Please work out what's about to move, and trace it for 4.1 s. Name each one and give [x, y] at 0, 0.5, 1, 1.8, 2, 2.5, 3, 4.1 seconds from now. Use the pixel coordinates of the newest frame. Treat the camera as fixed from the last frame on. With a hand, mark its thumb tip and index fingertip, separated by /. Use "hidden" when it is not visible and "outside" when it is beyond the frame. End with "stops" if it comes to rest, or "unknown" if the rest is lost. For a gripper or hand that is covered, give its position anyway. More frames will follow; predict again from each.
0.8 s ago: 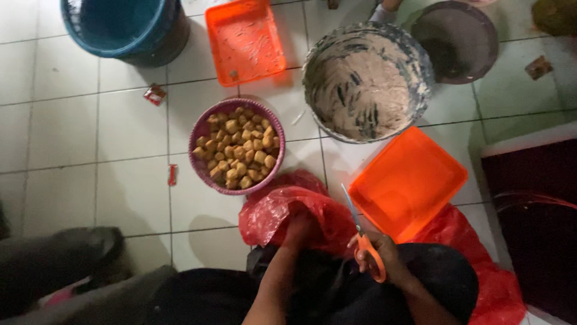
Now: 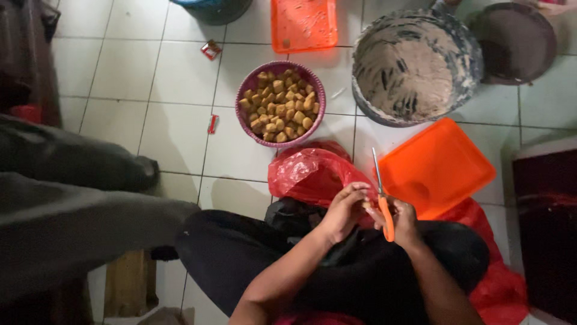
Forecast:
orange-handled scissors: [382, 199] [360, 199] [355, 213] [347, 210] [347, 213] [348, 213] [346, 221] [352, 197]
fried tofu piece: [367, 204] [322, 158] [330, 170] [305, 151] [318, 160] [319, 160] [328, 183] hidden
left hand: [363, 191]/[367, 185] [318, 164]/[323, 163] [327, 173]/[333, 172] [296, 139]/[308, 144] [311, 157]/[319, 155] [315, 162]/[320, 155] [329, 187]/[329, 188] [317, 156]/[315, 144]
right hand: [370, 209]/[374, 205] [368, 211]/[348, 212] [374, 232]/[341, 232] [351, 226]/[336, 225] [355, 229]/[334, 228] [359, 233]/[336, 230] [348, 236]/[337, 235] [349, 206]/[360, 201]

